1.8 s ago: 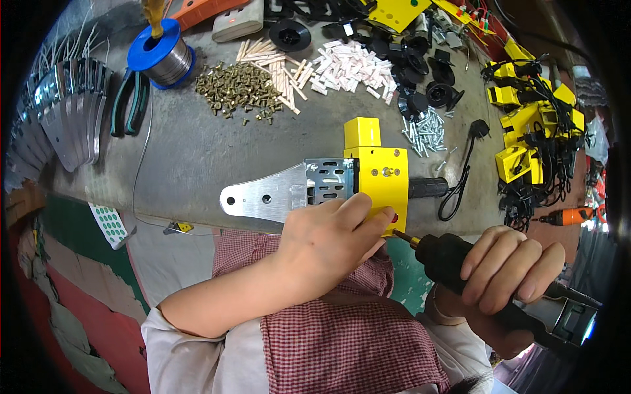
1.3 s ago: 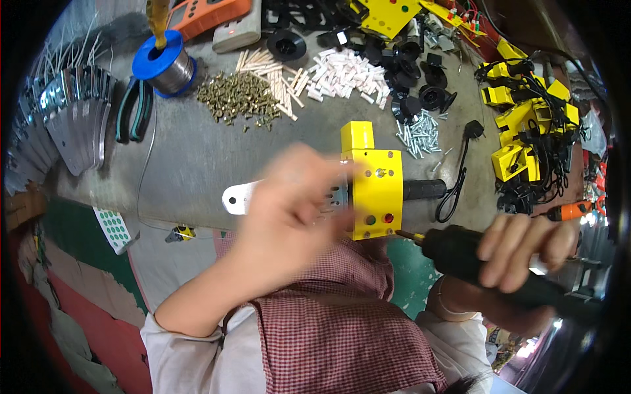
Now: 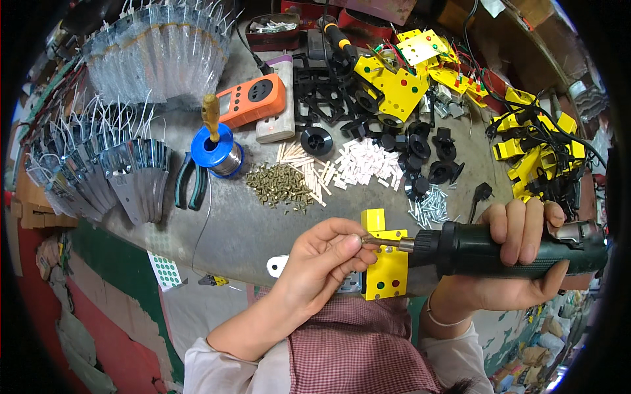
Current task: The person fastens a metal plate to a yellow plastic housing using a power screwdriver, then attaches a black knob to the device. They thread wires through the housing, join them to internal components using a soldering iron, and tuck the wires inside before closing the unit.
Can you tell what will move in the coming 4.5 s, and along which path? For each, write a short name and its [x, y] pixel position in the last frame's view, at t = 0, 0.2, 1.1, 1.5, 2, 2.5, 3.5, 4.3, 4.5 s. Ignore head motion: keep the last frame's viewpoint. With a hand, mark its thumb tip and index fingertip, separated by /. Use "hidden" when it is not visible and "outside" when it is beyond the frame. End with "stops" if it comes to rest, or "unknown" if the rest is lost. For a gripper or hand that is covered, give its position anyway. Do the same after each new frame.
dark green power screwdriver: [498, 249] [498, 252] [481, 251] [443, 247] [417, 238] [434, 240] [486, 240] [470, 237] [458, 233]
small brass screw: [366, 239] [366, 245] [368, 234] [345, 232] hidden hidden hidden hidden hidden
small brass screw: hidden hidden hidden hidden hidden hidden [382, 245] [363, 232] [356, 231]
left hand: [347, 237]/[360, 227] [353, 248]/[362, 237] [380, 269]/[368, 232] [387, 271]/[374, 238] [390, 271]/[374, 238] [389, 272]/[372, 240] [374, 252]/[373, 244] [383, 265]/[371, 231] [384, 265]/[378, 232]
right hand: [570, 267]/[560, 206] [568, 264]/[555, 206] [504, 273]/[484, 190] [467, 281]/[456, 205] [427, 300]/[425, 209] [507, 286]/[488, 182] [560, 258]/[531, 183] [514, 276]/[489, 189] [498, 284]/[472, 186]

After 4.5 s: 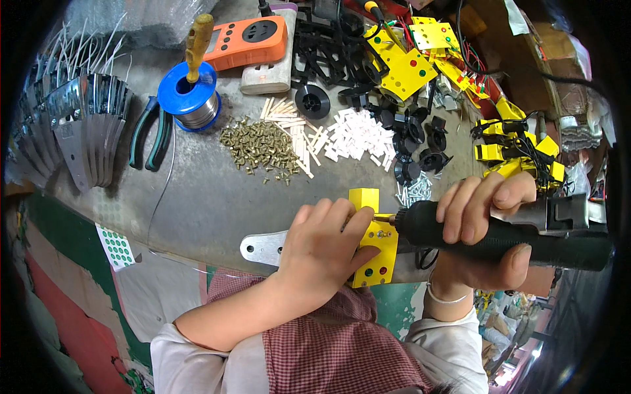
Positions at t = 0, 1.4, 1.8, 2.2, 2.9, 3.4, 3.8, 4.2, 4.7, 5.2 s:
dark green power screwdriver: [498, 236] [479, 233] [483, 240] [522, 240] [511, 223] stops
assembled yellow welder with metal plate and cord: [373, 250] [377, 248] [380, 252] [372, 248] [357, 245] [225, 223] [207, 196] [206, 193] stops
left hand: [369, 251]/[368, 215] [382, 255]/[361, 225] [379, 257]/[366, 227] [363, 251]/[358, 213] [308, 274]/[335, 226] [213, 273]/[174, 226] [202, 253]/[161, 207] [203, 257]/[163, 205] [197, 271]/[141, 230] [162, 269]/[153, 248]
right hand: [529, 288]/[506, 191] [506, 264]/[488, 245] [492, 298]/[491, 244] [573, 254]/[561, 177] [443, 190]/[451, 179] [299, 13]/[318, 12] [260, 23]/[279, 12] [261, 23]/[274, 13] [246, 27]/[268, 9] [432, 169]/[440, 167]

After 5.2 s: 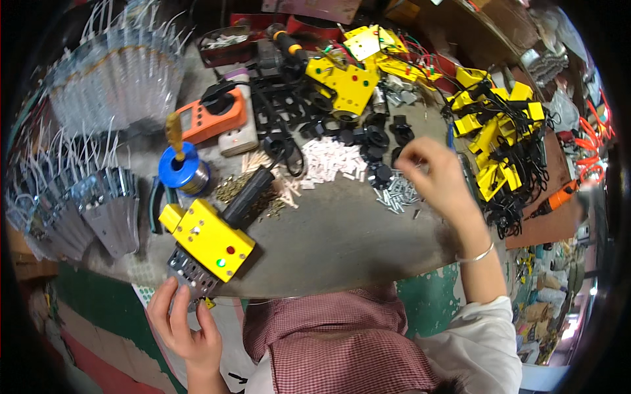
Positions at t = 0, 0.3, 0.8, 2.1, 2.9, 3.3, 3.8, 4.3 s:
assembled yellow welder with metal plate and cord: [212, 239] [212, 239] [212, 239] [212, 240] [204, 241] [202, 243] [200, 243] [189, 245]
black round knob: [381, 176] [382, 170] [293, 254] [171, 259] [159, 241] [170, 233] [156, 237] [151, 235]
left hand: [193, 305]/[182, 287] [235, 294]/[240, 280] [292, 271]/[280, 240] [157, 267]/[157, 244] [155, 242]/[150, 222] [174, 247]/[173, 216] [156, 246]/[153, 220] [156, 245]/[151, 218]
right hand: [401, 165]/[409, 160] [384, 182]/[391, 161] [304, 269]/[279, 225] [256, 195]/[255, 188] [246, 197]/[246, 188] [244, 200]/[245, 190] [243, 200]/[246, 196] [235, 199]/[238, 190]

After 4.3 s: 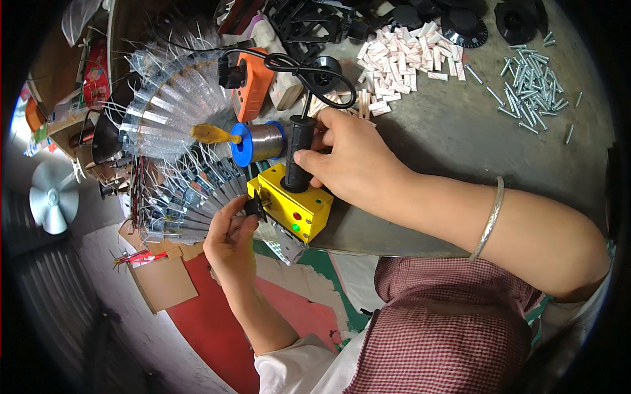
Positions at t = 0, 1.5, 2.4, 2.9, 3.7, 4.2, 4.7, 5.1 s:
assembled yellow welder with metal plate and cord: [293, 203] [301, 201] [302, 203] [311, 193] [285, 210] [285, 204] [281, 325] [340, 262]
black round knob: [255, 206] [276, 195] [280, 194] [284, 186] [277, 195] [273, 201] [274, 322] [338, 262]
left hand: [253, 218]/[242, 198] [282, 201]/[265, 196] [284, 199]/[268, 194] [289, 190]/[274, 190] [259, 217]/[247, 205] [292, 207]/[259, 178] [265, 311]/[250, 289] [336, 267]/[333, 259]
right hand: [305, 154]/[313, 140] [319, 153]/[324, 139] [319, 154]/[325, 140] [329, 138]/[330, 131] [244, 70]/[224, 50] [142, 15]/outside unknown

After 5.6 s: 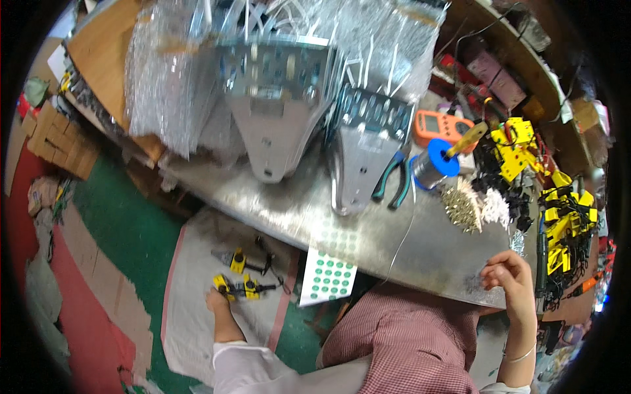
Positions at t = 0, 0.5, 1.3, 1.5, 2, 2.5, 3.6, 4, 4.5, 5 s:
assembled yellow welder with metal plate and cord: [224, 288] [259, 295] hidden hidden hidden hidden hidden hidden hidden hidden
metal heating plate with white wires: [365, 158] [366, 160] [442, 278] [444, 278] [448, 276] [463, 267] [459, 269] [461, 269] [465, 269] [482, 263]
black rectangular plastic frame: hidden hidden hidden hidden hidden [499, 255] [473, 271] [472, 272] [473, 271] hidden
left hand: [219, 287]/[214, 289] [245, 278]/[246, 273] [462, 301]/[489, 250] [462, 303]/[490, 252] [464, 301]/[491, 250] [476, 283]/[500, 229] [467, 296]/[488, 256] [466, 296]/[489, 258] [466, 294]/[490, 257] [480, 279]/[491, 274]
right hand: [495, 266]/[491, 263] [398, 113]/[406, 106] [509, 229]/[509, 229] [495, 162]/[496, 164] [494, 164]/[499, 155] [505, 269]/[503, 261] unknown

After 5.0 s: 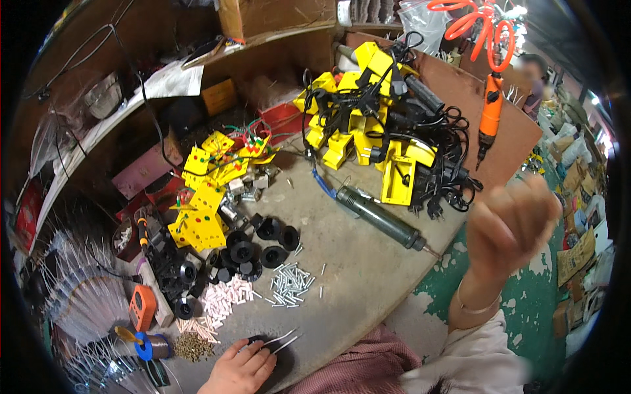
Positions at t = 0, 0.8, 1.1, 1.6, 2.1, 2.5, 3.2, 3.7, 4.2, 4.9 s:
metal heating plate with white wires: [248, 360] [280, 347] [282, 345] [282, 345] [280, 353] [288, 345] [301, 331] [304, 337] [302, 348] [302, 349]
black rectangular plastic frame: hidden hidden [253, 361] [253, 361] hidden hidden hidden hidden [267, 366] [266, 365]
open yellow housing with black handle: [399, 75] [415, 68] [437, 97] [460, 139] [504, 71] [169, 330] [219, 379] [236, 381] [247, 380] [249, 371]
left hand: [264, 369]/[271, 355] [254, 362]/[240, 337] [257, 359]/[234, 332] [252, 364]/[233, 343] [259, 371]/[257, 362] outside/[236, 365] outside/[189, 383] [207, 393]/[207, 375] outside/[216, 377] [221, 383]/[213, 360]
right hand: [549, 183]/[543, 227] [444, 80]/[449, 79] [456, 127]/[451, 118] [500, 133]/[494, 138] [537, 122]/[523, 127] outside/[240, 393] [265, 365]/[258, 358] [266, 371]/[260, 363] [314, 364]/[285, 334] [316, 360]/[284, 338]

